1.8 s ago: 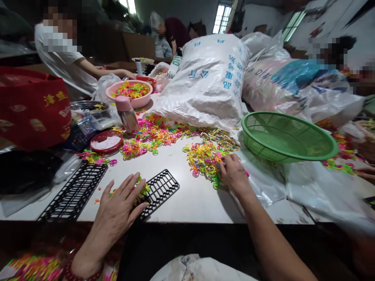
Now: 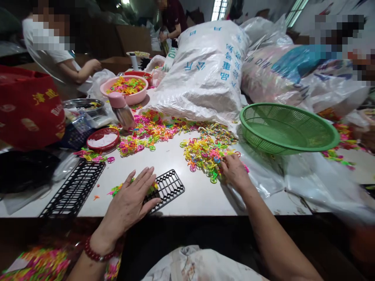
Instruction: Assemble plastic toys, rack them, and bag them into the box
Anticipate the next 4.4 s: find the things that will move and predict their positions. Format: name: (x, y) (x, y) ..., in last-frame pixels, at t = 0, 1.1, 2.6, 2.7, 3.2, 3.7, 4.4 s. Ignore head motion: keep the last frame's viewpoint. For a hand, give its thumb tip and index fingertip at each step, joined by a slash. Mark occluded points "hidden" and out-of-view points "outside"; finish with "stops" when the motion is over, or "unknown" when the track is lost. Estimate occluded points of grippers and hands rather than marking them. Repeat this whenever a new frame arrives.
yellow and blue toy bicycle: hidden hidden hidden hidden (199, 160) (196, 155) (163, 177)
left hand: (158, 198)/(158, 177) (162, 198)/(164, 174) (165, 199)/(166, 175) (165, 200)/(165, 175) (166, 199)/(164, 177) (165, 197)/(164, 174) (166, 199)/(164, 169)
right hand: (224, 162)/(223, 162) (161, 186)/(155, 182) (168, 177)/(165, 176) (181, 167)/(183, 164) (201, 165)/(201, 162) (196, 159)/(197, 148) (167, 179)/(164, 178)

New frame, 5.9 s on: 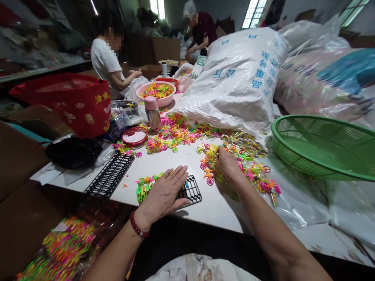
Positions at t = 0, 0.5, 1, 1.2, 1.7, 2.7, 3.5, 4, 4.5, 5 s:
yellow toy bicycle: (218, 155) (197, 169) (185, 174) hidden hidden hidden hidden hidden hidden hidden
yellow and lime toy bicycle: hidden hidden hidden hidden (214, 160) (191, 181) hidden hidden hidden hidden
yellow, orange and pink toy bicycle: hidden hidden hidden hidden hidden hidden (215, 166) (219, 155) (218, 168) (200, 171)
left hand: (189, 201)/(190, 176) (189, 201)/(189, 173) (191, 202)/(194, 173) (194, 200)/(196, 176) (194, 200)/(194, 175) (194, 201)/(199, 176) unknown
right hand: (217, 157)/(217, 154) (192, 173)/(192, 173) (191, 183)/(184, 181) (202, 175)/(196, 172) (217, 163)/(214, 163) (191, 183)/(187, 179) (220, 173)/(218, 170) (221, 167)/(222, 163) (217, 165)/(218, 169) (198, 177)/(198, 181)

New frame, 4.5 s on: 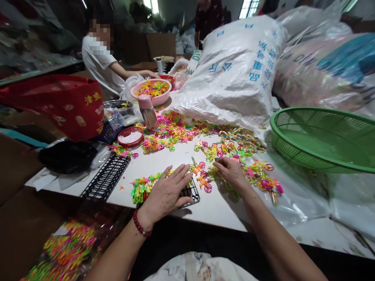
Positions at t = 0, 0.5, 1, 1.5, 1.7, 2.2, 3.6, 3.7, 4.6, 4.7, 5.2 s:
black plastic grid rack: (173, 195) (174, 196) (174, 195) (174, 195) (174, 195) (174, 195) (169, 192) (171, 189) (172, 187) (171, 187) (169, 189)
yellow, orange and pink toy bicycle: (216, 165) (198, 170) (195, 171) (197, 168) (197, 169) (196, 168) hidden hidden hidden hidden hidden
orange and magenta toy bicycle: hidden hidden hidden hidden hidden hidden (200, 162) (199, 160) (161, 214) stops
left hand: (193, 199)/(195, 174) (194, 201)/(195, 174) (194, 202)/(194, 172) (194, 203)/(193, 172) (194, 204)/(194, 171) (193, 202)/(198, 175) (157, 198)/(158, 178) (159, 194)/(160, 176) (143, 205)/(156, 185) (143, 205)/(156, 185) (148, 206)/(159, 187)
right hand: (215, 162)/(216, 167) (196, 176)/(196, 180) (195, 178)/(189, 175) (195, 176)/(193, 178) (195, 179)/(191, 178) (195, 181)/(190, 180) (206, 158)/(204, 159) (207, 157)/(205, 157) (165, 212)/(162, 210) (166, 211)/(162, 210) (168, 211)/(162, 211)

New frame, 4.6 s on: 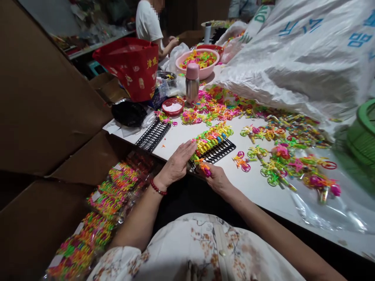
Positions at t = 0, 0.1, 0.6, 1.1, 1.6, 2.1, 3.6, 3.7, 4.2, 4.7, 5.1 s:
orange and magenta toy bicycle: (203, 167) (202, 166) (202, 167) (202, 167) (199, 168) (195, 159) (195, 159) (195, 159) (195, 159) hidden hidden
orange toy bicycle with magenta wheels: (241, 162) (241, 162) (241, 162) (241, 162) (241, 162) (240, 160) (202, 160) stops
left hand: (184, 160)/(199, 146) (184, 160)/(199, 145) (187, 162)/(201, 148) (194, 162)/(200, 159) (193, 162)/(199, 161) (205, 172)/(211, 157) (196, 164)/(198, 147) (196, 163)/(198, 146) (194, 163)/(199, 146) (197, 164)/(203, 150) (198, 165)/(206, 151)
right hand: (199, 171)/(196, 170) (200, 171)/(196, 170) (202, 172)/(196, 171) (202, 171)/(197, 168) (203, 173)/(193, 166) (240, 165)/(234, 160) (196, 167)/(198, 168) (197, 166)/(197, 166) (195, 167)/(195, 166) (193, 169)/(195, 166) (211, 162)/(208, 159)

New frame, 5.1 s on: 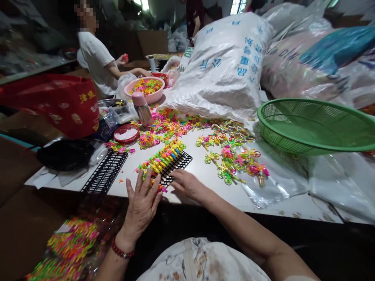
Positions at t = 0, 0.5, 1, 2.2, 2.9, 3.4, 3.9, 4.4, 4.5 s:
lime green and yellow toy bicycle: (212, 158) (206, 162) (164, 180) hidden hidden hidden hidden hidden hidden
green and yellow toy bicycle: (227, 176) (227, 176) (227, 176) (222, 172) (166, 179) (167, 181) hidden hidden hidden
green toy bicycle with a pink wheel: hidden hidden hidden hidden (210, 170) (210, 170) (214, 170) (172, 175) (170, 175)
left hand: (159, 190)/(162, 174) (164, 189)/(165, 184) (160, 187)/(160, 174) (165, 187)/(168, 176) (163, 189)/(164, 173) (166, 185)/(166, 170) (168, 186)/(172, 172) (167, 183)/(169, 166) (166, 183)/(168, 165)
right hand: (173, 181)/(170, 179) (211, 158)/(210, 160) (159, 189)/(162, 189) (230, 172)/(230, 176) (164, 183)/(165, 185) (163, 182)/(160, 183) (221, 171)/(215, 168) (173, 178)/(172, 179) (169, 178)/(168, 180)

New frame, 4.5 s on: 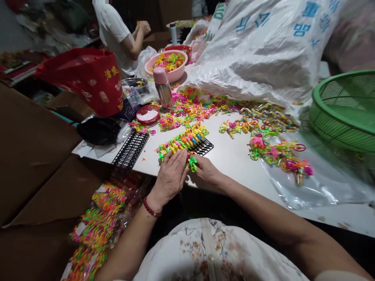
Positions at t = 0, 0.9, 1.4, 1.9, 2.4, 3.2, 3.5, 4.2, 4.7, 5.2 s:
pink and red toy bicycle: hidden hidden (261, 145) (249, 143) (196, 157) (191, 164) (191, 164) (191, 164) (191, 164) hidden
bright green toy bicycle: hidden hidden hidden hidden (249, 151) (249, 151) (252, 152) (223, 152) (196, 154) (193, 157)
orange and lime toy bicycle: hidden hidden hidden hidden (251, 141) (251, 141) (251, 141) (229, 142) (222, 148) (222, 148)
left hand: (187, 169)/(190, 151) (190, 168)/(193, 153) (187, 170)/(194, 158) (190, 170)/(194, 156) (188, 169)/(191, 151) (192, 169)/(194, 156) (193, 168)/(198, 153) (192, 169)/(195, 152) stops
right hand: (190, 164)/(189, 166) (187, 168)/(182, 163) (267, 149)/(259, 144) (254, 141)/(253, 142) (189, 162)/(189, 162) (195, 163)/(193, 159) (254, 158)/(254, 159) (213, 157)/(212, 157) (189, 160)/(192, 163) (192, 164)/(188, 162)

